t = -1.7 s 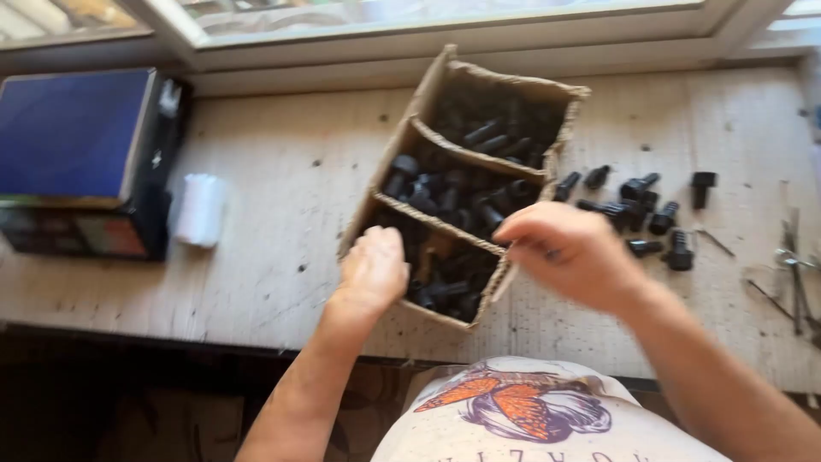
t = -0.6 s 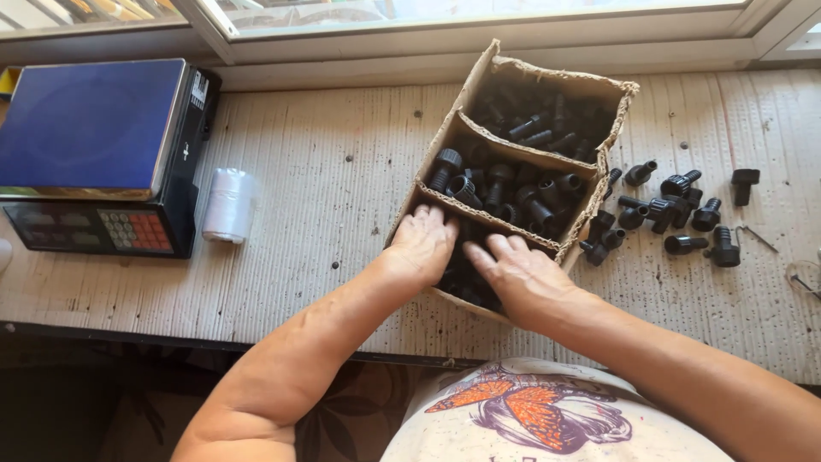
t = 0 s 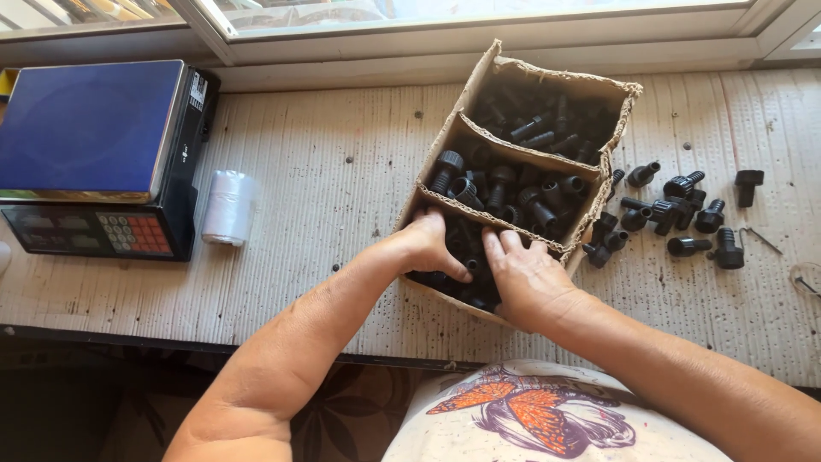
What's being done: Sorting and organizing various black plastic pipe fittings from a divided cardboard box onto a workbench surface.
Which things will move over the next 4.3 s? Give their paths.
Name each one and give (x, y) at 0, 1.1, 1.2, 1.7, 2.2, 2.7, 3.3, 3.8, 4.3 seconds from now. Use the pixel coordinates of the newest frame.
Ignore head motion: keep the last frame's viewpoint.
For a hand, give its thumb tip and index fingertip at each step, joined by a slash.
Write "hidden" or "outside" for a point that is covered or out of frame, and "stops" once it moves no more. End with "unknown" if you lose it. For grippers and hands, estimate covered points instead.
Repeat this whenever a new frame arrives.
handful of black pipe fittings: (468, 263) (475, 269) (473, 272) (474, 272) (470, 255) (667, 187) (685, 193) stops
handful of black pipe fittings: hidden hidden hidden hidden hidden hidden (538, 270) (538, 270) (466, 280)
left hand: (472, 280)/(436, 217) (485, 233)/(453, 246) (487, 236)/(457, 248) (480, 231)/(466, 241) (468, 206)/(454, 204) (707, 133)/(667, 131) (754, 124)/(690, 150) (445, 259)/(433, 238) (439, 255)/(443, 236)
right hand: (502, 311)/(493, 235) (454, 278)/(487, 233) (452, 296)/(484, 236) (448, 300)/(471, 241) (467, 294)/(470, 240) (661, 215)/(689, 163) (699, 219)/(696, 159) (624, 239)/(610, 223) (485, 283)/(478, 286)

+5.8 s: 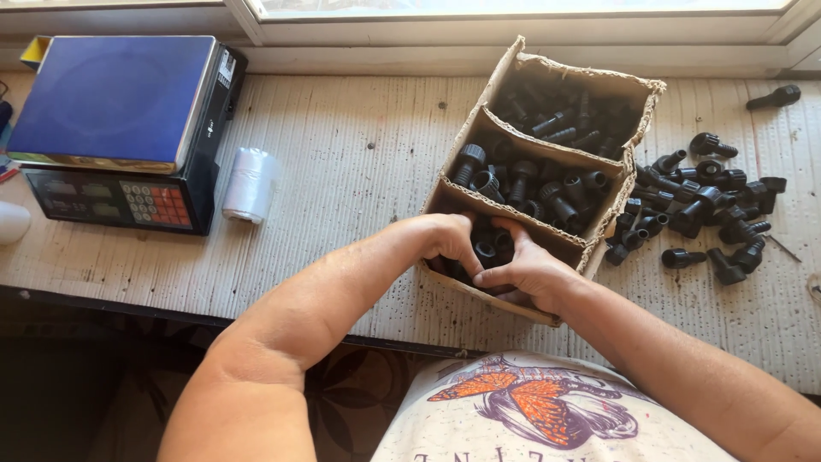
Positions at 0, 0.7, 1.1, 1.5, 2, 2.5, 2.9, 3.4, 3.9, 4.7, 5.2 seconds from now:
divided cardboard box: (541, 184) (541, 184) (541, 184) (541, 184) (541, 184) (537, 180) (523, 150) (553, 141) stops
handful of black pipe fittings: (488, 250) (493, 247) (565, 219) (742, 174) (712, 172) (712, 172) (712, 172) (712, 172) hidden hidden hidden
black pipe fitting: hidden hidden hidden hidden hidden (754, 286) (754, 286) (680, 262) (668, 207) (566, 207) (574, 205)
left hand: (485, 293)/(471, 241) (504, 281)/(489, 231) (584, 264)/(571, 171) (783, 201)/(744, 152) (700, 137)/(686, 115) (439, 203)/(430, 216) (448, 197)/(441, 211) (663, 293)/(677, 283) (658, 228)/(655, 192) (568, 222)/(553, 220) (638, 236)/(643, 216)
right hand: (470, 283)/(495, 221) (491, 228)/(499, 222) (580, 208)/(580, 186) (768, 154)/(758, 147) (816, 161)/(806, 148) (614, 222)/(621, 183) (641, 164)/(631, 130) (670, 269)/(677, 254) (771, 263)/(760, 224) (711, 305)/(731, 289) (707, 304)/(705, 296)

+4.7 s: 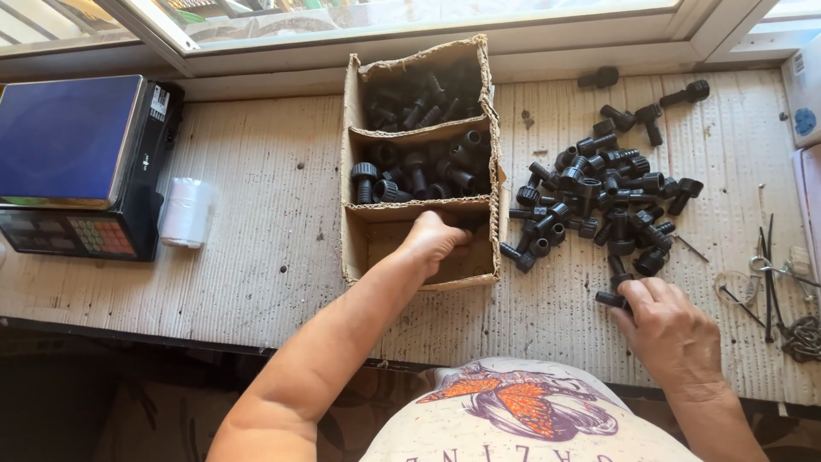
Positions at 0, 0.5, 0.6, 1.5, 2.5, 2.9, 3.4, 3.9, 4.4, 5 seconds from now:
black pipe fitting: (614, 300) (591, 308) (570, 280) (473, 239) stops
black pipe fitting: (554, 232) (554, 232) (554, 232) (556, 234) (454, 235) (473, 256) (480, 260) stops
black pipe fitting: (518, 257) (518, 257) (518, 257) (518, 257) (518, 257) (520, 259) (550, 245) (466, 211) (453, 262) hidden
left hand: (474, 235)/(462, 233) (490, 259)/(495, 239) (556, 314)/(555, 256) (456, 248)/(463, 241) (454, 245)/(451, 224) (467, 264)/(460, 256) (476, 231)/(474, 226) (483, 223)/(485, 195) (425, 260)/(432, 258) (476, 245)/(474, 231)
right hand: (613, 311)/(628, 295) (589, 314)/(590, 306) (574, 288)/(570, 277) (552, 257)/(546, 239) (560, 263)/(556, 260) (525, 282)/(529, 257) (552, 264)/(558, 242) (564, 260)/(572, 221) (582, 252)/(585, 232) (556, 253)/(564, 232)

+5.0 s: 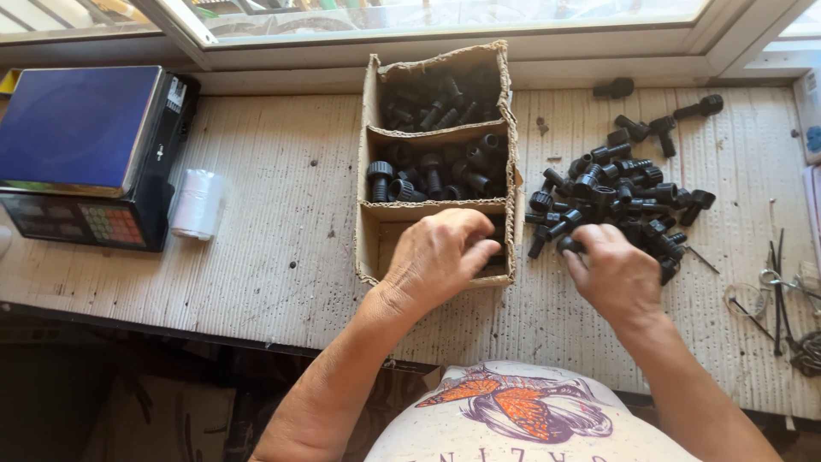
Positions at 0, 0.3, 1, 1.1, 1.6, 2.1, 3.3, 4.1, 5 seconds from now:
black pipe fitting: (571, 244) (554, 237) (456, 246) (458, 247) hidden hidden hidden hidden hidden
black pipe fitting: (538, 241) (538, 241) (538, 241) (538, 241) (546, 225) (576, 239) (451, 240) hidden hidden
black pipe fitting: hidden hidden hidden hidden hidden hidden hidden (590, 267) (475, 235)
left hand: (492, 243)/(491, 229) (542, 256)/(545, 223) (454, 248)/(442, 241) (453, 246)/(438, 240) (497, 253)/(494, 231) (537, 266)/(555, 226) (437, 241)/(454, 232) (576, 271)/(596, 241) (456, 232)/(468, 231)
right hand: (567, 257)/(576, 237) (564, 257)/(574, 231) (598, 241)/(601, 231) (605, 233)/(602, 225) (558, 243)/(551, 243) (567, 253)/(576, 226) (613, 273)/(617, 256) (590, 291)/(621, 252) (647, 286)/(661, 256)

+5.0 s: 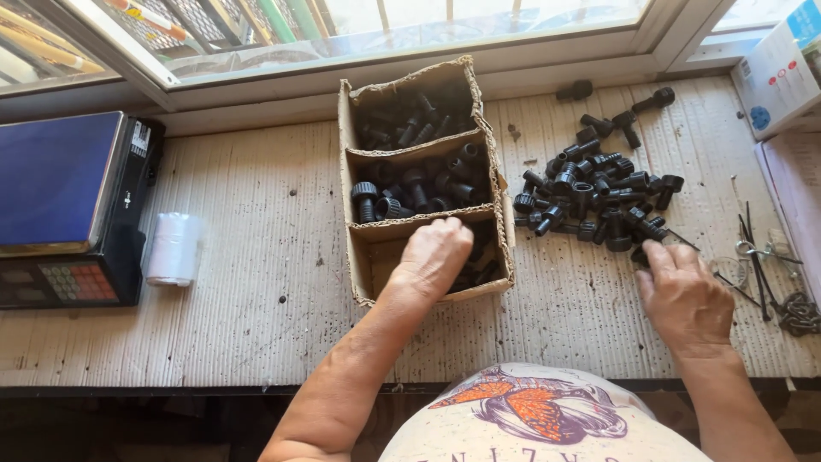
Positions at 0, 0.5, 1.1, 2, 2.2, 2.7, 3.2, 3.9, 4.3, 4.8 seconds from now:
black pipe fitting: (643, 257) (642, 265) (455, 241) hidden hidden hidden hidden hidden hidden hidden
black pipe fitting: (548, 221) (548, 221) (548, 221) (532, 227) (547, 225) (461, 244) hidden hidden hidden hidden
black pipe fitting: hidden hidden hidden hidden (523, 242) (523, 242) (529, 243) (504, 244) (423, 262) hidden
left hand: (448, 245)/(459, 243) (478, 225)/(481, 208) (466, 245)/(463, 226) (495, 240)/(495, 235) (522, 249)/(509, 210) (460, 255)/(456, 238) (480, 232)/(478, 222) (497, 226)/(494, 196) (421, 256)/(412, 245) (438, 218)/(428, 207)
right hand: (640, 274)/(648, 243) (635, 273)/(649, 253) (585, 268)/(583, 257) (546, 235)/(543, 219) (560, 225)/(555, 209) (599, 228)/(591, 215) (542, 252)/(539, 235) (525, 268)/(528, 225) (584, 242)/(583, 226) (639, 235)/(644, 206)

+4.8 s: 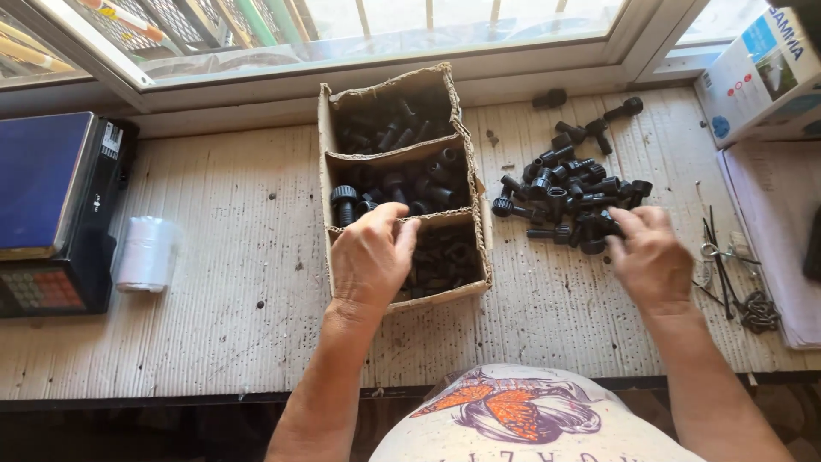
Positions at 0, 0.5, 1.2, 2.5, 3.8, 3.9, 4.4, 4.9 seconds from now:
black pipe fitting: (614, 225) (615, 218) hidden (352, 283) (352, 283) (352, 283) (352, 283) hidden
black pipe fitting: (549, 234) (549, 234) (549, 234) (519, 251) hidden hidden (369, 255) hidden
black pipe fitting: hidden hidden hidden (515, 280) (500, 273) (502, 274) (513, 249) (393, 258)
left hand: (415, 223)/(405, 213) (460, 239)/(461, 219) (391, 274)/(379, 263) (514, 273)/(509, 237) (394, 266)/(386, 259) (398, 266)/(387, 259) (478, 266)/(471, 211) (389, 257)/(386, 244)
right hand: (609, 238)/(613, 210) (618, 233)/(635, 208) (605, 227)/(600, 216) (550, 256)/(539, 236) (495, 288)/(496, 258) (501, 287)/(497, 264) (526, 254)/(520, 246) (554, 230)/(552, 218)

